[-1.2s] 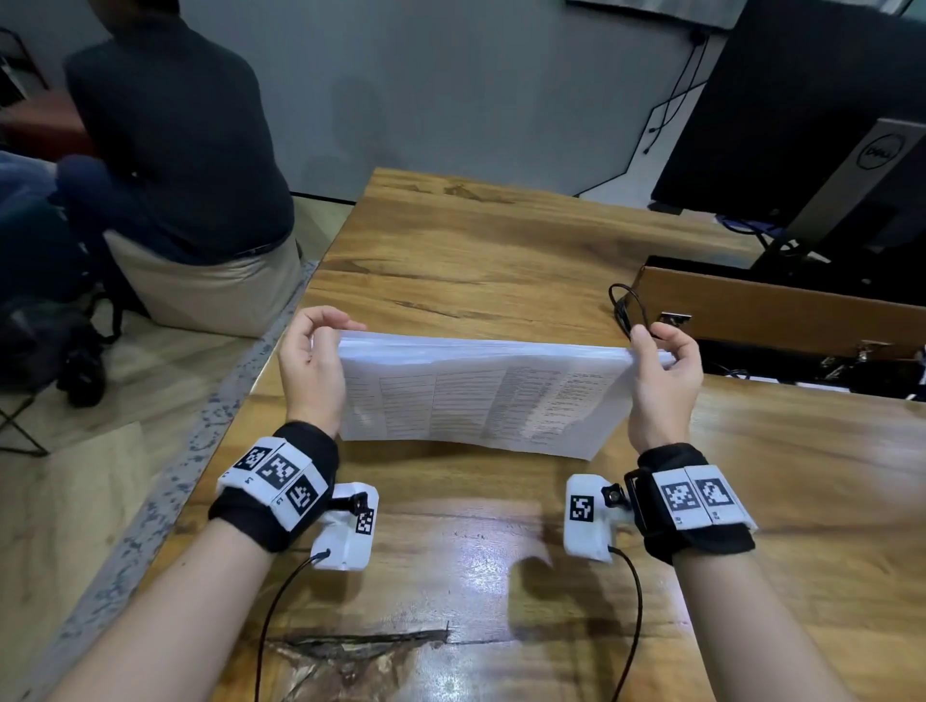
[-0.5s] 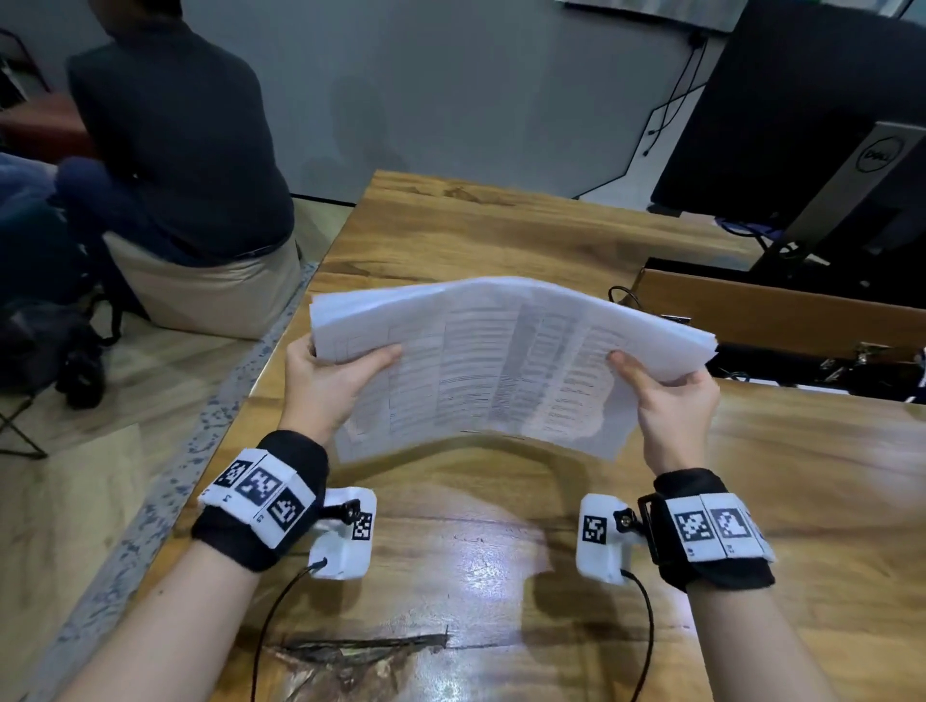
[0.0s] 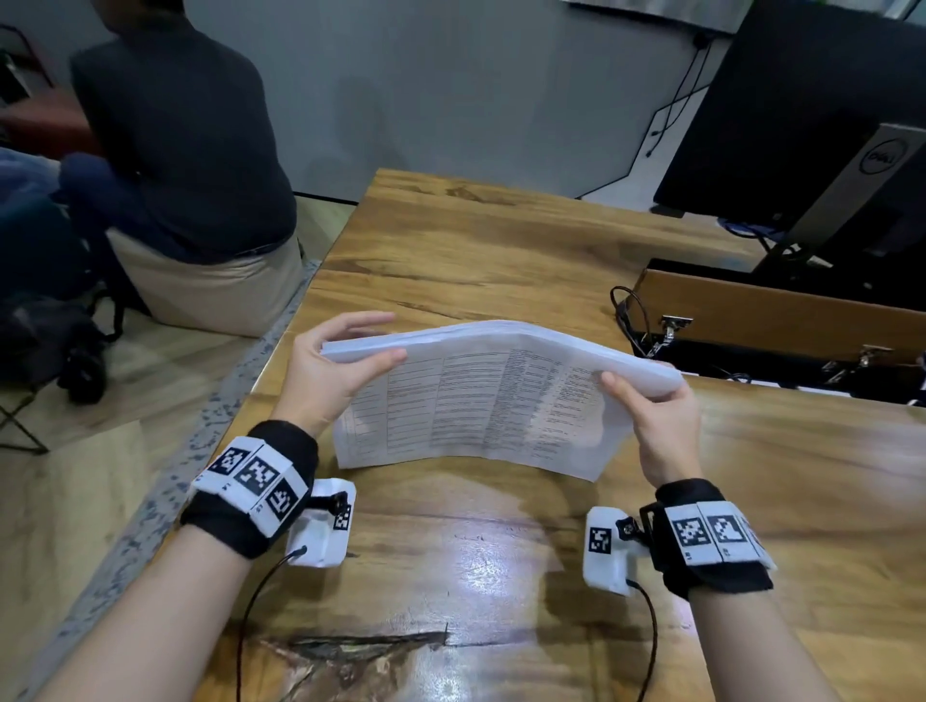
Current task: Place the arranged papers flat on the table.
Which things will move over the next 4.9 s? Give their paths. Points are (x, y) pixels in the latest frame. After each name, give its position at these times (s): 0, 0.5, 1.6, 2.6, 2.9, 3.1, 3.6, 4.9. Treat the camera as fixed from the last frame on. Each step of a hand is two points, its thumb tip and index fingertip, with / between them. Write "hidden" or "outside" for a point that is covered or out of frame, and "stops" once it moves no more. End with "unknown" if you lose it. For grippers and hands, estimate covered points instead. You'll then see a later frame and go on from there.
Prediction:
stack of printed papers: (492, 397) (490, 395) (487, 396) (476, 314) (501, 302) (511, 344) (512, 367) (505, 365)
left hand: (406, 351)/(397, 321) (403, 344)/(381, 345) (396, 391)/(368, 368) (397, 323)/(385, 308) (446, 260)/(431, 231) (459, 289)/(454, 262) (474, 290)/(483, 255) (463, 262)/(481, 232)
right hand: (602, 378)/(624, 363) (625, 349)/(640, 358) (580, 412)/(596, 391) (531, 304)/(549, 298) (569, 303)/(584, 280) (572, 344)/(590, 312) (611, 311)/(598, 289) (603, 270)/(613, 243)

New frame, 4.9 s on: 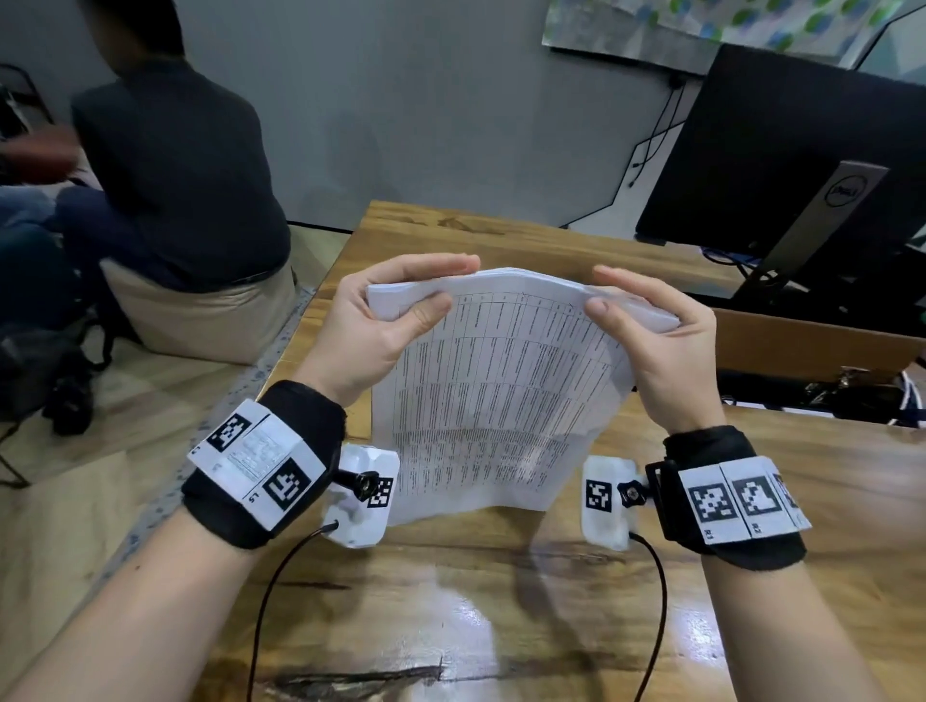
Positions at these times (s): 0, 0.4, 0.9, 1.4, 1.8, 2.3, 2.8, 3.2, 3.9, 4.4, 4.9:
stack of printed papers: (495, 395) (495, 399) (495, 396) (490, 402) (487, 382) (466, 466) (465, 460) (467, 453) (463, 394) stops
left hand: (454, 298)/(470, 272) (447, 289)/(467, 276) (445, 368)/(433, 336) (437, 436)/(428, 405) (443, 431)/(419, 419) (440, 504)/(407, 497) (428, 511)/(406, 504) (405, 516)/(409, 488) (386, 458)/(397, 450) (391, 458)/(397, 457) (386, 459)/(397, 462)
right hand: (585, 304)/(593, 279) (583, 311)/(589, 299) (539, 386)/(549, 355) (514, 453)/(523, 420) (509, 450)/(516, 434) (506, 495)/(511, 495) (531, 529)/(525, 532) (531, 514)/(526, 512) (511, 446)/(518, 454) (521, 443)/(537, 451) (546, 467)/(545, 471)

